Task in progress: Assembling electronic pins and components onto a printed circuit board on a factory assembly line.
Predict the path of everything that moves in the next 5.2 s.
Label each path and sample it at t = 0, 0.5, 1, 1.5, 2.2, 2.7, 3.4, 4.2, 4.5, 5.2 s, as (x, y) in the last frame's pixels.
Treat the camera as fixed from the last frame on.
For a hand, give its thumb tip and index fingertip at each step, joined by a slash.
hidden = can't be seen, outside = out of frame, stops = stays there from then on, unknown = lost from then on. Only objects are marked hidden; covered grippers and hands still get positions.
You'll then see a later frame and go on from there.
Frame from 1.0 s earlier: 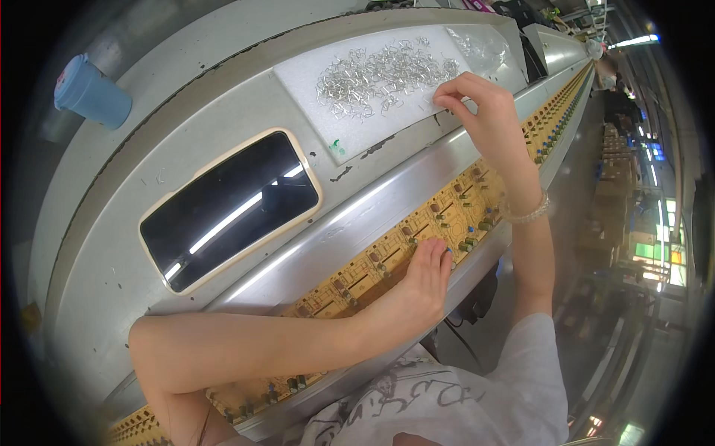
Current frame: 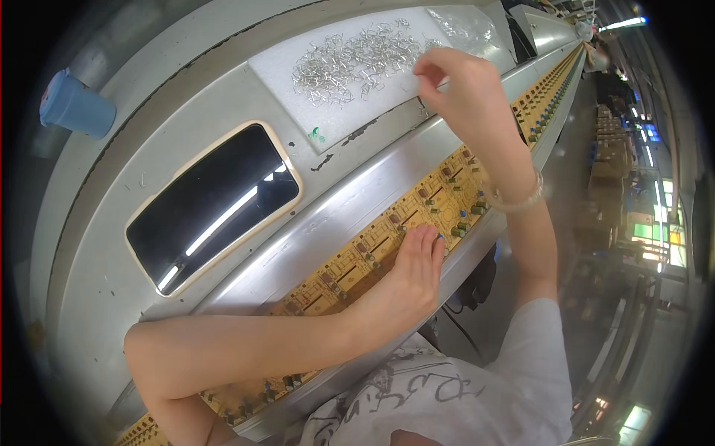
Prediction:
small metal pin: (416, 72) (419, 200) (424, 190) hidden hidden hidden hidden hidden hidden hidden
small metal pin: hidden hidden hidden hidden (434, 102) (432, 188) (434, 182) hidden hidden hidden
small metal pin: hidden hidden hidden hidden hidden hidden hidden (420, 97) (426, 105) (431, 192)
left hand: (427, 285)/(431, 238) (433, 300)/(431, 241) (432, 296)/(428, 241) (441, 295)/(440, 238) (440, 293)/(442, 235) unknown
right hand: (423, 80)/(422, 74) (424, 206)/(424, 197) (430, 197)/(432, 190) (454, 169)/(455, 161) (438, 107)/(441, 101) (441, 192)/(440, 181) (439, 189)/(438, 182) (422, 101)/(424, 91) (429, 110)/(432, 101) (436, 194)/(438, 164)

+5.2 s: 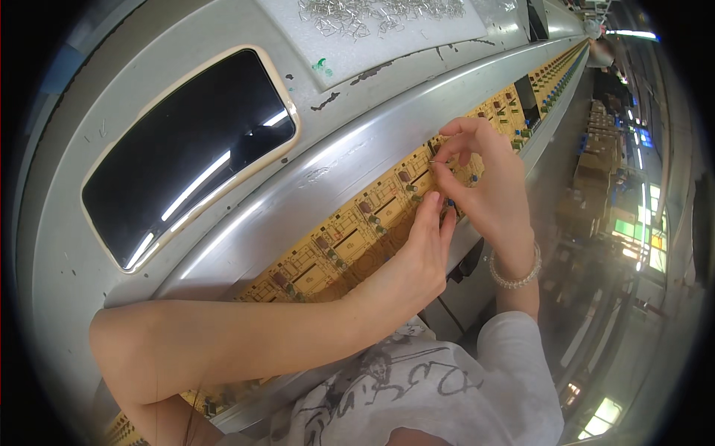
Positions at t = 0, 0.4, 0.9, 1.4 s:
right hand: (438, 165)/(445, 134) (442, 165)/(443, 151) (436, 163)/(440, 136) (449, 145)/(456, 89)

